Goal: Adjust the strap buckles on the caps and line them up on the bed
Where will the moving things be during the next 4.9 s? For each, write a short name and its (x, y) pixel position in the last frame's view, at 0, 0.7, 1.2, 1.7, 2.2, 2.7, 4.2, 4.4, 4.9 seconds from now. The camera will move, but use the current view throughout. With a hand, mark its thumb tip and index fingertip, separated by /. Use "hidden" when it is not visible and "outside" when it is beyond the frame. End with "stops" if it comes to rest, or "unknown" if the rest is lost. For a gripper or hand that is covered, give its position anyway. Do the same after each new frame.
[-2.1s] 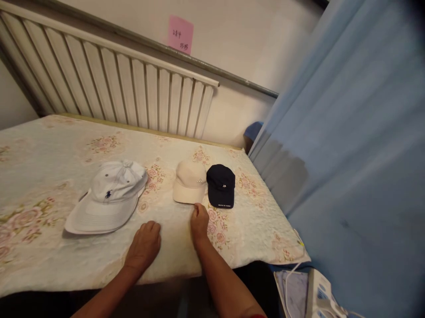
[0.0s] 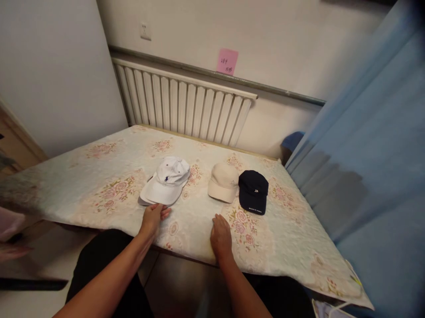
white cap with small dark pony logo: (167, 180) (168, 178) (169, 161) (181, 176) (184, 204) (188, 216) (215, 226) stops
left hand: (164, 204)/(163, 205) (160, 193)/(158, 194) (162, 177)/(160, 174) (174, 200)/(174, 194) (181, 232)/(180, 221) (188, 241)/(186, 237) (184, 240)/(184, 237) (180, 240)/(177, 235) (179, 224)/(176, 226)
right hand: (217, 226)/(212, 219) (217, 226)/(213, 218) (217, 225)/(213, 218) (218, 226)/(214, 216) (220, 230)/(216, 220) (213, 246)/(214, 227) (240, 244)/(240, 234) (242, 247)/(242, 236) (243, 246)/(244, 236)

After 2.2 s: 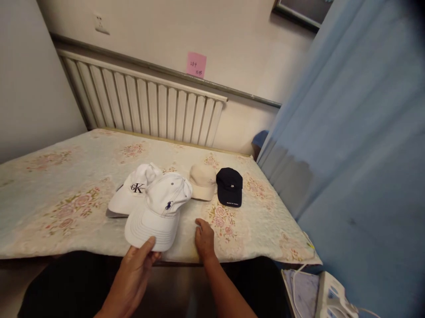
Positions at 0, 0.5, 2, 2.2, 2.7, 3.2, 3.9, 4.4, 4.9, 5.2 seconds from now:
white cap with small dark pony logo: (160, 209) (165, 221) (195, 226) (195, 228) (196, 228) (197, 223) (195, 219) (191, 218) stops
left hand: (157, 237)/(156, 228) (165, 246)/(164, 242) (163, 247)/(163, 244) (159, 247)/(155, 244) (157, 231)/(154, 234) (159, 219)/(161, 219) (162, 218)/(165, 218) (159, 211)/(163, 218) (156, 209)/(160, 213) (152, 208)/(156, 208)
right hand: (200, 229)/(196, 221) (194, 247)/(194, 227) (219, 238)/(219, 229) (220, 240)/(221, 231) (222, 239)/(223, 230) (224, 235)/(227, 225) (221, 228)/(223, 226) (212, 222)/(213, 216) (178, 226)/(177, 216) (177, 222)/(179, 215)

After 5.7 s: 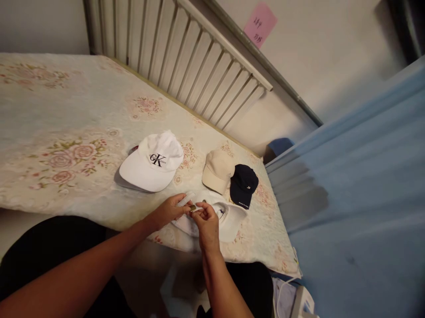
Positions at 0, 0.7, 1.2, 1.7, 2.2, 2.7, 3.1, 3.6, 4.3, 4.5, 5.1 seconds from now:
left hand: (191, 208)/(191, 206) (189, 213)/(187, 209) (190, 211)/(189, 208) (187, 198)/(190, 206) (191, 207)/(189, 216) (191, 207)/(189, 217) (191, 208)/(189, 217) (190, 206)/(189, 216) (190, 206)/(189, 216) (190, 206)/(190, 217) (190, 205)/(192, 214)
right hand: (193, 212)/(197, 205) (191, 218)/(189, 209) (201, 217)/(197, 204) (199, 211)/(194, 204) (202, 206)/(200, 204) (202, 205)/(201, 201) (202, 205)/(200, 202) (201, 205)/(198, 203) stops

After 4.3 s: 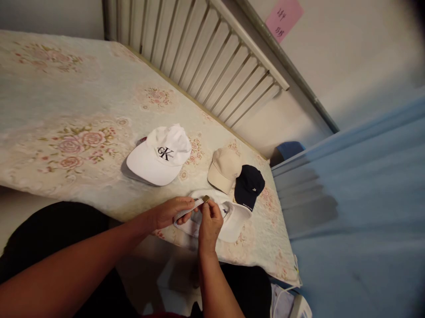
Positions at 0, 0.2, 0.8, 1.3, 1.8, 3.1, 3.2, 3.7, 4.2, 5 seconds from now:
white cap with small dark pony logo: (222, 211) (222, 211) (221, 211) (220, 211) (218, 212) (218, 212) (219, 211) (211, 203) (212, 210) (219, 208)
left hand: (196, 203)/(193, 213) (196, 204)/(195, 214) (195, 203)/(197, 212) (196, 204)/(193, 213) (196, 204)/(192, 212) (197, 212)/(195, 207) stops
right hand: (207, 203)/(204, 200) (206, 204)/(204, 200) (204, 204)/(202, 200) (203, 206)/(204, 197) (203, 210)/(198, 202) (203, 210)/(198, 208) (204, 207)/(199, 206) (207, 204)/(204, 209) (215, 211)/(212, 218) (202, 209)/(207, 216)

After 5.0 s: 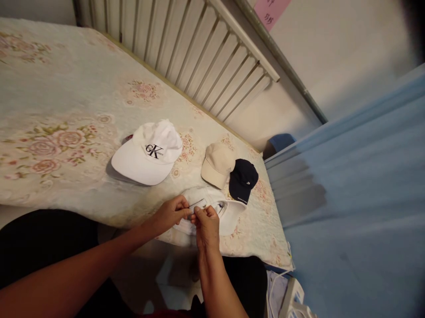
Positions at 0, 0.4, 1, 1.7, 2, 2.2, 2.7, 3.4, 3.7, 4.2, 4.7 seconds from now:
right hand: (196, 206)/(202, 213) (195, 207)/(203, 214) (194, 205)/(200, 212) (207, 194)/(208, 199) (206, 195)/(208, 201) (205, 196)/(207, 202) (197, 200)/(198, 206) (198, 201)/(195, 210) (200, 203)/(197, 211) (189, 205)/(194, 214) (192, 205)/(194, 213)

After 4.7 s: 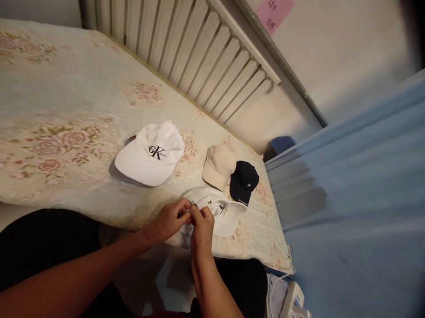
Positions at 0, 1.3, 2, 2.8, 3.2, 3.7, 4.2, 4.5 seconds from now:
white cap with small dark pony logo: (214, 208) (212, 203) (215, 209) (222, 215) stops
left hand: (189, 213)/(187, 217) (191, 212)/(187, 217) (196, 215)/(195, 210) (193, 220)/(197, 217) (193, 222)/(197, 223) (194, 221)/(195, 225) (196, 219)/(197, 222) (194, 220)/(196, 222)
right hand: (194, 206)/(195, 215) (209, 206)/(211, 202) (203, 213)/(207, 209) (205, 220)/(206, 214) (204, 220)/(205, 213) stops

